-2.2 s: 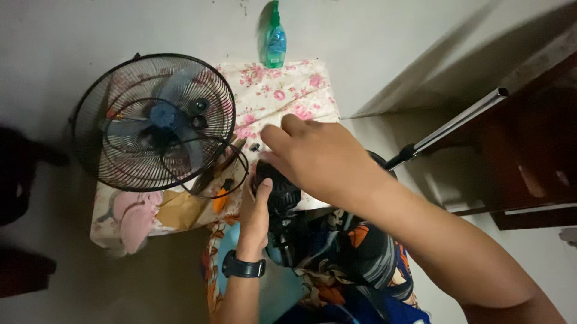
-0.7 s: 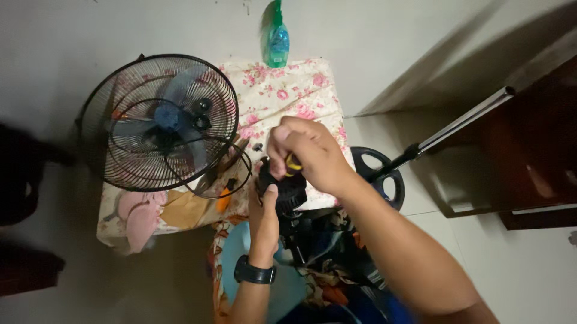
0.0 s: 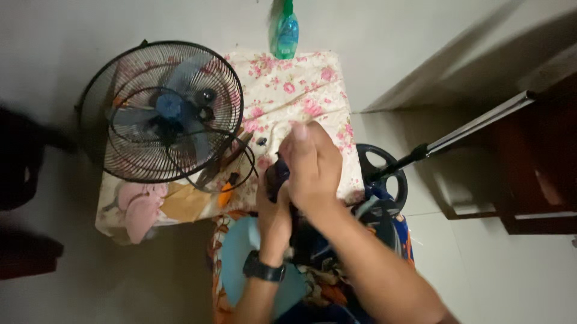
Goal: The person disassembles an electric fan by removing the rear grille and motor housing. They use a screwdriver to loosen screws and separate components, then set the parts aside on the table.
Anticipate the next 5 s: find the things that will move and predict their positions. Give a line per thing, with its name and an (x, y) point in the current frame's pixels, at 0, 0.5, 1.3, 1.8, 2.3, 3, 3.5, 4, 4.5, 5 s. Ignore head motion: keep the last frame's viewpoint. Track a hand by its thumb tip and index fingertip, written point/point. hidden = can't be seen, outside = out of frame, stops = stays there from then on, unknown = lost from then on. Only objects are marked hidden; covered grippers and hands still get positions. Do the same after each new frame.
black fan motor housing: (277, 177) (284, 183) (296, 193) (285, 177) (279, 175) (347, 179) (455, 212) (518, 236) outside outside
yellow and black screwdriver: (315, 159) (319, 156) (289, 153) (357, 158) (319, 157) stops
left hand: (285, 185)/(268, 166) (273, 187)/(255, 175) (292, 192)/(265, 175) (272, 178)/(273, 168) (261, 176)/(267, 167) (313, 188)/(334, 161) (399, 191)/(437, 188) (437, 176)/(471, 185) (404, 241)/(405, 201) (372, 163)/(379, 154)
right hand: (314, 122)/(302, 148) (303, 167)/(309, 145) (278, 168)/(298, 147) (364, 159)/(366, 157) (331, 179)/(332, 173) (401, 213)/(397, 165) (510, 255)/(471, 201) outside/(532, 229) outside outside

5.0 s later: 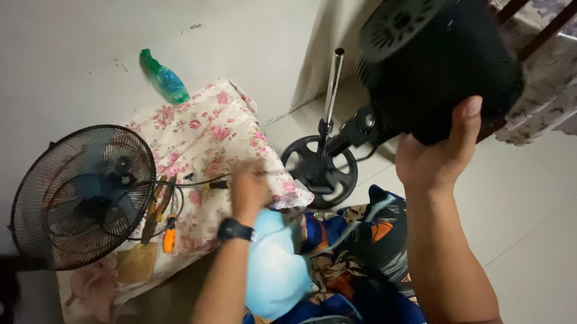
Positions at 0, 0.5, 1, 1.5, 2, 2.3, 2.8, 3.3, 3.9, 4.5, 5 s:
black fan motor housing: (437, 67) (488, 31) outside (434, 16) (415, 50) (421, 47) (419, 49) (412, 61) (429, 63) (434, 66) (435, 67)
fan stand with chrome pole and round base: (325, 129) (325, 129) (350, 150) (361, 180) (367, 181) (373, 191) (376, 180) (377, 182) (384, 184) (389, 180) (389, 181)
left hand: (261, 173)/(263, 163) (312, 149)/(312, 133) (375, 90)/(369, 87) (389, 116)/(381, 102) (385, 125)/(388, 105) (395, 131)/(395, 102) (400, 131)/(394, 124) (396, 137)/(388, 123) (422, 139)/(407, 114) (423, 137)/(412, 116) (423, 139)/(407, 106)
right hand: (476, 104)/(448, 66) (494, 69)/(548, 51) (468, 17)/outside (418, 68)/(519, 16) (400, 110)/(503, 49) (386, 110)/(500, 54) (502, 135)/(521, 106) (392, 138)/(387, 123) (571, 34)/outside (554, 11)/(486, 4) (545, 17)/(482, 23)

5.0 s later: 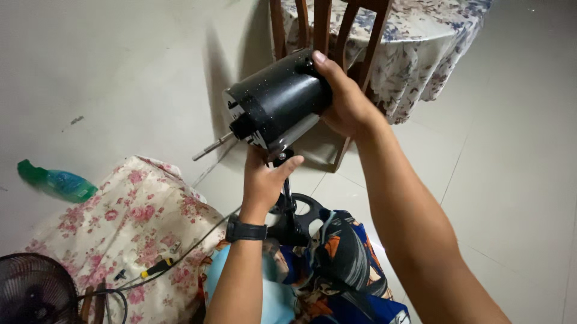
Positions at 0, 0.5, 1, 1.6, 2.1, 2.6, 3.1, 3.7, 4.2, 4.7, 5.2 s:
black fan motor housing: (278, 102) (267, 104) (271, 99) (277, 100) (277, 102) (278, 100) (285, 90) (282, 95) (285, 102) (298, 107) (298, 105)
fan stand with chrome pole and round base: (287, 202) (283, 204) (282, 204) (284, 207) (289, 211) (291, 209) (290, 205) (289, 202) (296, 205) (305, 213) (304, 210)
left hand: (299, 157)/(277, 136) (294, 153)/(272, 138) (294, 152)/(262, 128) (297, 159)/(273, 137) (301, 151)/(280, 133) (299, 149)/(272, 130) (306, 155)/(287, 136) (306, 149)/(298, 140) (311, 161)/(308, 151) (319, 156)/(315, 145) (320, 158)/(318, 149)
right hand: (319, 53)/(293, 63) (318, 58)/(295, 53) (323, 57)/(303, 54) (321, 50)/(289, 58) (325, 49)/(296, 61) (326, 51)/(301, 62) (320, 33)/(289, 49) (305, 28)/(275, 48) (306, 52)/(288, 48) (335, 80)/(320, 64) (345, 94)/(339, 81)

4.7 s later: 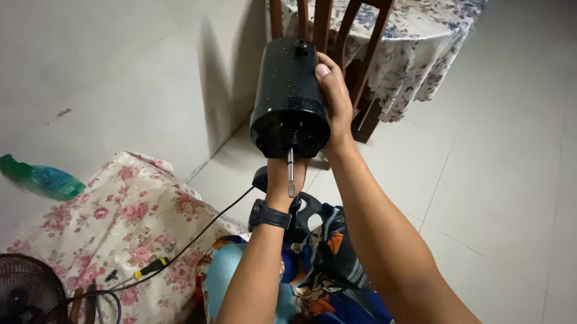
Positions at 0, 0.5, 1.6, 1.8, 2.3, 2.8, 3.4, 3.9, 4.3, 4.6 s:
black fan motor housing: (289, 97) (290, 95) (301, 82) (287, 89) (269, 91) stops
fan stand with chrome pole and round base: (297, 205) (296, 202) (307, 195) (304, 196) (301, 203) (295, 196) stops
left hand: (311, 148)/(307, 136) (312, 150)/(309, 141) (297, 188)/(301, 175) (302, 183)/(302, 167) (298, 160)/(296, 156) (293, 162)/(294, 157) (298, 157)/(294, 149) (294, 154)/(292, 150) (294, 159)/(289, 152) (293, 159)/(291, 153)
right hand: (327, 69)/(312, 53) (337, 85)/(331, 71) (307, 139)/(314, 130) (304, 139)/(307, 127) (289, 141)/(302, 136) (300, 154)/(299, 134) (299, 147)/(298, 125) (292, 143)/(301, 135) (296, 146)/(301, 124) (301, 145)/(300, 122)

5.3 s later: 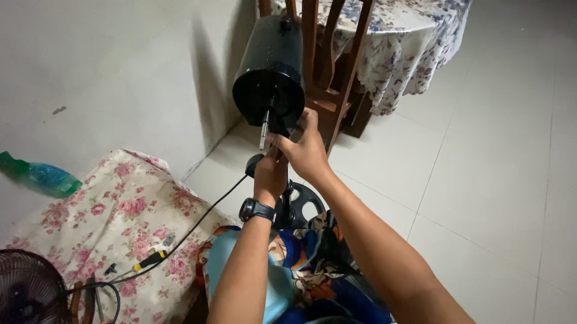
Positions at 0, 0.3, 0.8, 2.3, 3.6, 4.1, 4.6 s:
black fan motor housing: (270, 72) (273, 74) (283, 80) (245, 102) (239, 94) (246, 93) (241, 86)
fan stand with chrome pole and round base: (288, 192) (289, 190) (295, 194) (276, 198) (280, 191) (280, 190) (275, 196)
left hand: (287, 151)/(285, 142) (289, 150)/(286, 146) (291, 160)/(288, 158) (222, 175)/(195, 145) (262, 125)/(180, 80) (216, 120)/(195, 94) (255, 147)/(252, 132)
right hand: (271, 138)/(296, 114) (283, 146)/(297, 118) (291, 145)/(292, 139) (259, 165)/(259, 164) (247, 150)/(247, 145) (261, 155)/(266, 151) (252, 139)/(250, 131)

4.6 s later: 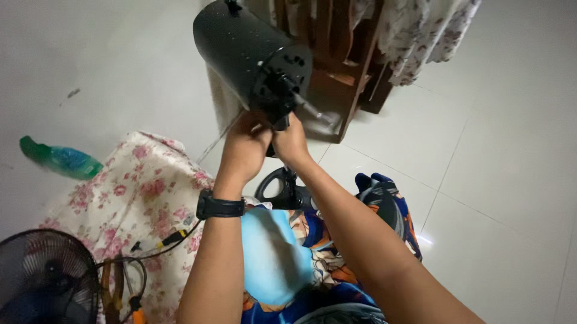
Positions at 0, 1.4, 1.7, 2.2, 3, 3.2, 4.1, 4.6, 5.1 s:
black fan motor housing: (252, 59) (283, 62) (283, 62) (283, 62) (283, 62) (283, 62) (243, 91) (260, 77) (253, 85)
fan stand with chrome pole and round base: (288, 178) (289, 184) (289, 184) (289, 184) (289, 184) (289, 184) (294, 198) (306, 194) (302, 186)
small black knob screw: (136, 246) (136, 246) (136, 246) (136, 246) (128, 232) (126, 228) (241, 191) (330, 161) (317, 149)
left hand: (269, 126)/(267, 111) (169, 216)/(169, 211) (164, 264)/(164, 256) (178, 281)/(177, 272) (137, 245)/(137, 249) (134, 227)/(131, 226) (287, 171)/(254, 156) (285, 147)/(271, 133) (262, 156)/(281, 141)
right hand: (268, 119)/(266, 111) (304, 191)/(302, 191) (294, 208)/(291, 207) (258, 241)/(257, 241) (294, 231)/(292, 233) (288, 227)/(285, 229) (320, 187)/(317, 184) (332, 168)/(332, 163) (315, 160)/(318, 150)

